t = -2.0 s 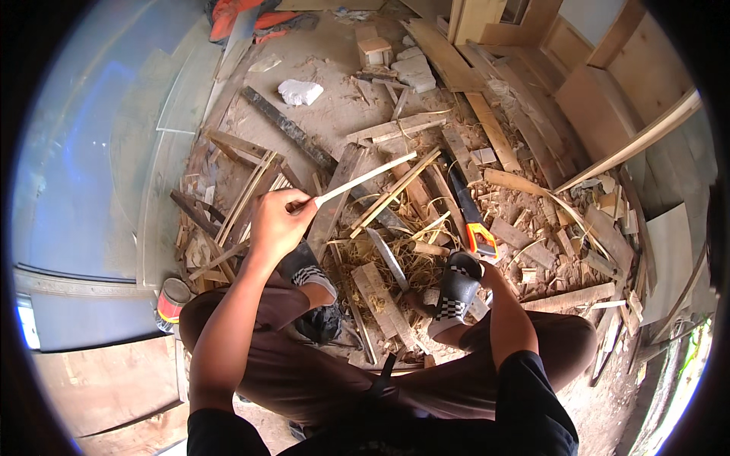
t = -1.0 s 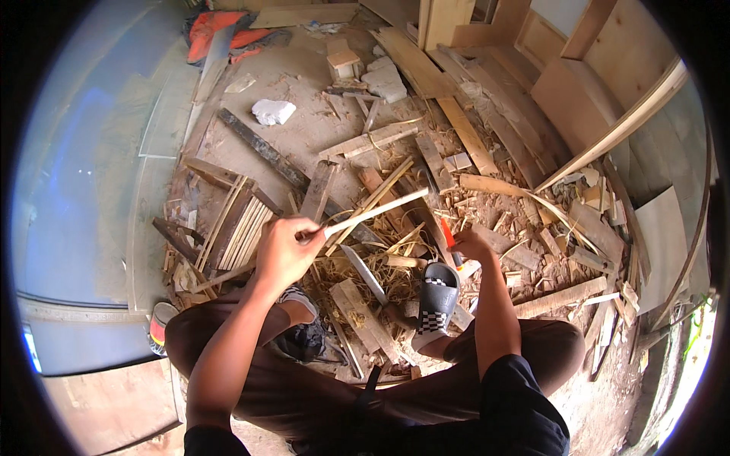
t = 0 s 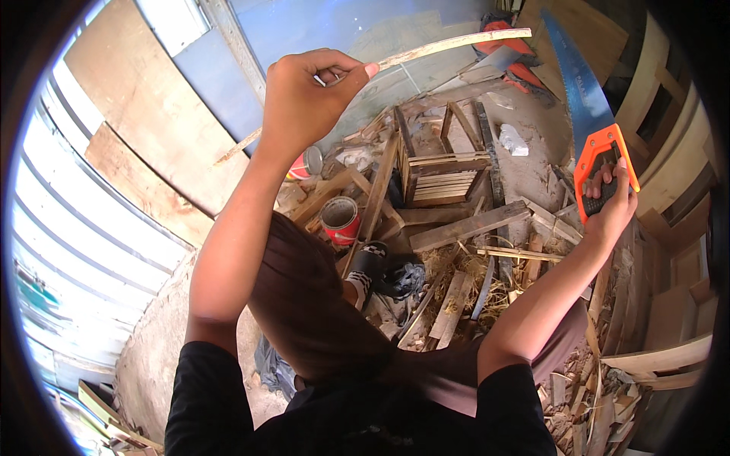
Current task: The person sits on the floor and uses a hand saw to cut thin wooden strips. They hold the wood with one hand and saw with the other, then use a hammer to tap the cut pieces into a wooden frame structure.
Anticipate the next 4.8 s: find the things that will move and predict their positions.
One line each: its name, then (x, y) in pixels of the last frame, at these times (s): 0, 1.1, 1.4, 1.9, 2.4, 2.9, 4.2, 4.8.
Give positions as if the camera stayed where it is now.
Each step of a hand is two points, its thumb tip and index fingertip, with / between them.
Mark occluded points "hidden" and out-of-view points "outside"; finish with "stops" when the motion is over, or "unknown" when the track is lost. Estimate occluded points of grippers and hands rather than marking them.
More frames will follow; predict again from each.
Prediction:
thin pale wooden strip: (359, 72) (400, 111) (398, 152) (406, 169) (407, 174) (405, 179) (401, 188) (400, 180)
hand saw with orange handle: (591, 120) (628, 136) (577, 115) (439, 191) (428, 197) (428, 202) stops
left hand: (374, 71)/(360, 75) (425, 102)/(422, 103) (415, 145)/(409, 147) (415, 175)/(413, 172) (414, 178)/(412, 176) (412, 183)/(411, 182) (410, 186)/(411, 186) (412, 174)/(410, 175)
right hand: (620, 160)/(611, 162) (651, 178)/(639, 191) (587, 130)/(581, 146) (438, 219)/(442, 225) (431, 229)/(436, 236) (431, 238)/(435, 241) (432, 248)/(434, 252) (433, 244)/(433, 247)

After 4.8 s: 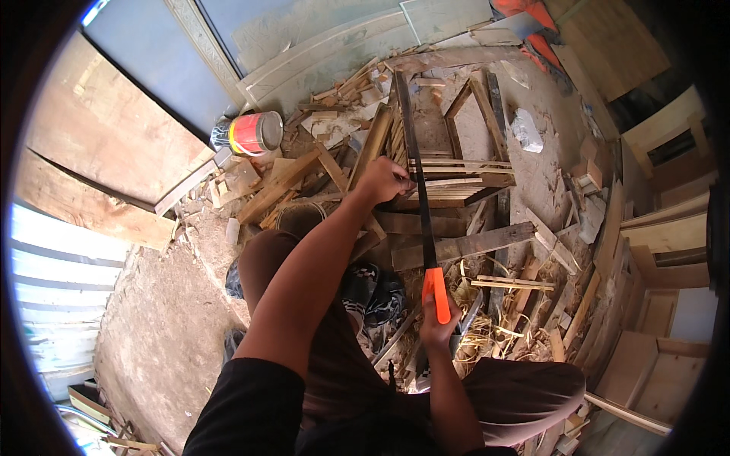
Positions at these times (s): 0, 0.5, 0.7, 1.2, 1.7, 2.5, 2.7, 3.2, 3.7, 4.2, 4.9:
thin pale wooden strip: (390, 187) (387, 170) (385, 168) (383, 168) (382, 167) (377, 166) (397, 158) (382, 59) (402, 127) (404, 134) (412, 134)
hand saw with orange handle: (425, 225) (426, 204) (425, 200) (426, 199) (422, 179) (417, 190) (468, 210) (617, 142) (604, 163) (573, 154) (565, 155)
left hand: (410, 183)/(405, 181) (403, 166)/(402, 164) (402, 167)/(404, 164) (402, 166)/(404, 163) (402, 168)/(403, 165) (403, 162)/(401, 157) (418, 152)/(414, 148) (382, 61)/(383, 60) (385, 125)/(385, 128) (394, 130)/(390, 135) (403, 137)/(402, 127)
right hand: (427, 294)/(426, 296) (430, 275)/(430, 278) (432, 273)/(431, 273) (434, 269)/(432, 278) (427, 250)/(426, 259) (426, 263)/(426, 267) (478, 282)/(474, 290) (640, 236)/(622, 253) (614, 193)/(606, 209) (588, 172)/(583, 189) (578, 171)/(575, 186)

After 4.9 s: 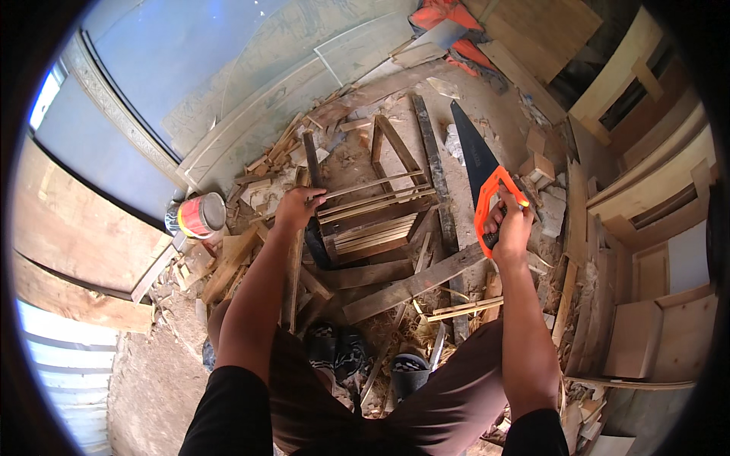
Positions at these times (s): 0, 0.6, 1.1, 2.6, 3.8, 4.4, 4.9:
thin pale wooden strip: (333, 194) (335, 198) (338, 198) (332, 200) (315, 163) (281, 191) (307, 231)
hand saw with orange handle: (485, 174) (482, 175) (483, 176) (479, 175) (437, 177) (478, 204) (481, 200)
left hand: (325, 199)/(323, 189) (325, 203)/(325, 197) (318, 203)/(327, 197) (315, 202)/(320, 197) (332, 170)/(328, 165) (328, 222)/(325, 234) (338, 228)/(330, 220)
right hand: (503, 187)/(504, 204) (501, 185)/(502, 206) (506, 186)/(506, 207) (503, 184)/(504, 204) (433, 185)/(431, 186) (471, 194)/(477, 193) (472, 192)/(476, 189)

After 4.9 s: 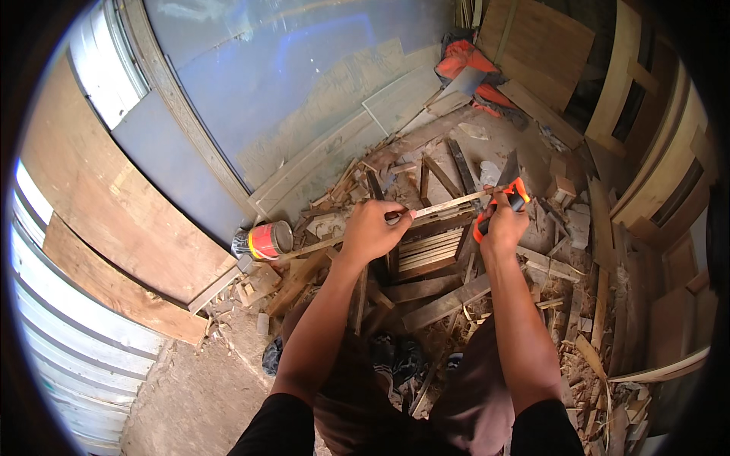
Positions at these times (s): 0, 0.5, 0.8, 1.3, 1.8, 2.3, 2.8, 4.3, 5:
thin pale wooden strip: (388, 222) (390, 223) (392, 222) (355, 198) (348, 206) (368, 214) (354, 206) (328, 198) (340, 202)
hand saw with orange handle: (504, 194) (506, 190) (508, 188) (495, 195) (465, 196) (510, 259) (488, 289) (478, 295) (478, 295)
slatted wooden frame: (422, 228) (422, 228) (422, 228) (422, 228) (422, 228) (422, 228) (422, 228) (476, 210) (424, 247)
left hand: (412, 214)/(404, 213) (415, 216)/(405, 215) (417, 216)/(405, 216) (362, 195)/(355, 201) (356, 203)/(349, 212) (377, 209)/(367, 214) (360, 203)/(352, 209) (333, 189)/(330, 202) (346, 199)/(340, 210)
right hand: (497, 189)/(500, 187) (498, 188)/(501, 186) (499, 187)/(501, 187) (505, 187)/(503, 194) (468, 210)/(472, 219) (483, 276)/(498, 279) (453, 298)/(463, 289) (487, 242)/(495, 217) (457, 278)/(458, 246)

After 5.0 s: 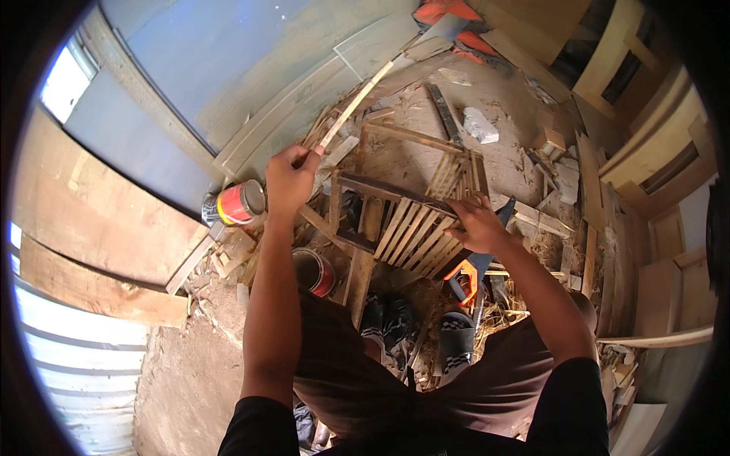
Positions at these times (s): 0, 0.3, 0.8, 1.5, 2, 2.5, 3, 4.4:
thin pale wooden strip: (314, 155) (359, 172) (347, 173) (330, 160) (329, 174) (362, 201) (397, 231) (392, 226)
hand saw with orange handle: (479, 259) (479, 259) (479, 259) (479, 259) (479, 259) (479, 259) (479, 259) (553, 257)
slatted wooden frame: (411, 199) (416, 199) (417, 195) (443, 180) (392, 206) (403, 210) (397, 207) (397, 207)
left hand: (320, 151)/(314, 164) (368, 167)/(357, 173) (355, 169)/(343, 175) (335, 160)/(325, 167) (336, 172)/(324, 177) (375, 198)/(364, 198) (417, 227)/(405, 229) (417, 225)/(411, 221)
right hand: (449, 234)/(449, 199) (451, 225)/(455, 188) (437, 210)/(457, 193) (442, 212)/(462, 195) (409, 248)/(421, 222) (424, 258)/(433, 230) (457, 251)/(468, 231) (521, 302)/(523, 301)

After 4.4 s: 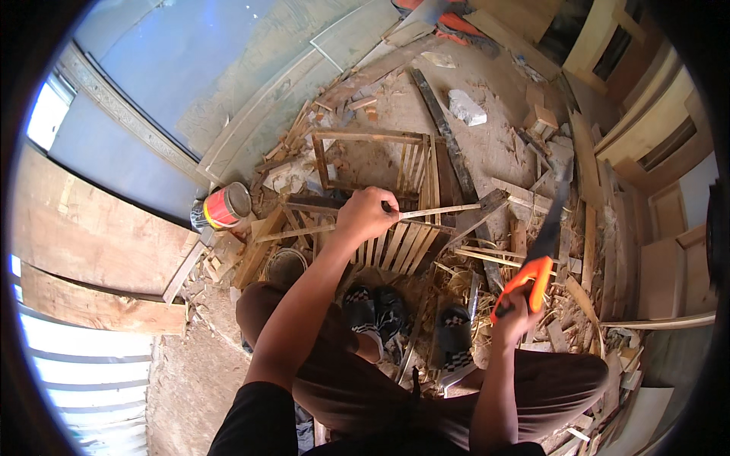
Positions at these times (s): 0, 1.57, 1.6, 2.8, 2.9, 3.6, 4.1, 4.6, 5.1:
thin pale wooden strip: (371, 220) (370, 224) (371, 224) (404, 212) (402, 213) (399, 219) stops
hand saw with orange handle: (545, 245) (419, 275) (419, 275) (528, 233) (526, 232) (531, 235) (525, 236) (526, 239) (514, 237)
left hand: (397, 217)/(391, 213) (393, 219)/(389, 216) (393, 219)/(389, 215) (407, 175)/(403, 176) (408, 177)/(403, 179) (406, 183)/(404, 186) stops
right hand: (513, 293)/(515, 292) (425, 349)/(427, 353) (426, 349)/(428, 353) (506, 336)/(506, 329) (506, 332)/(505, 326) (509, 325)/(507, 324) (504, 326)/(505, 320) (503, 324)/(504, 322) (492, 328)/(500, 316)

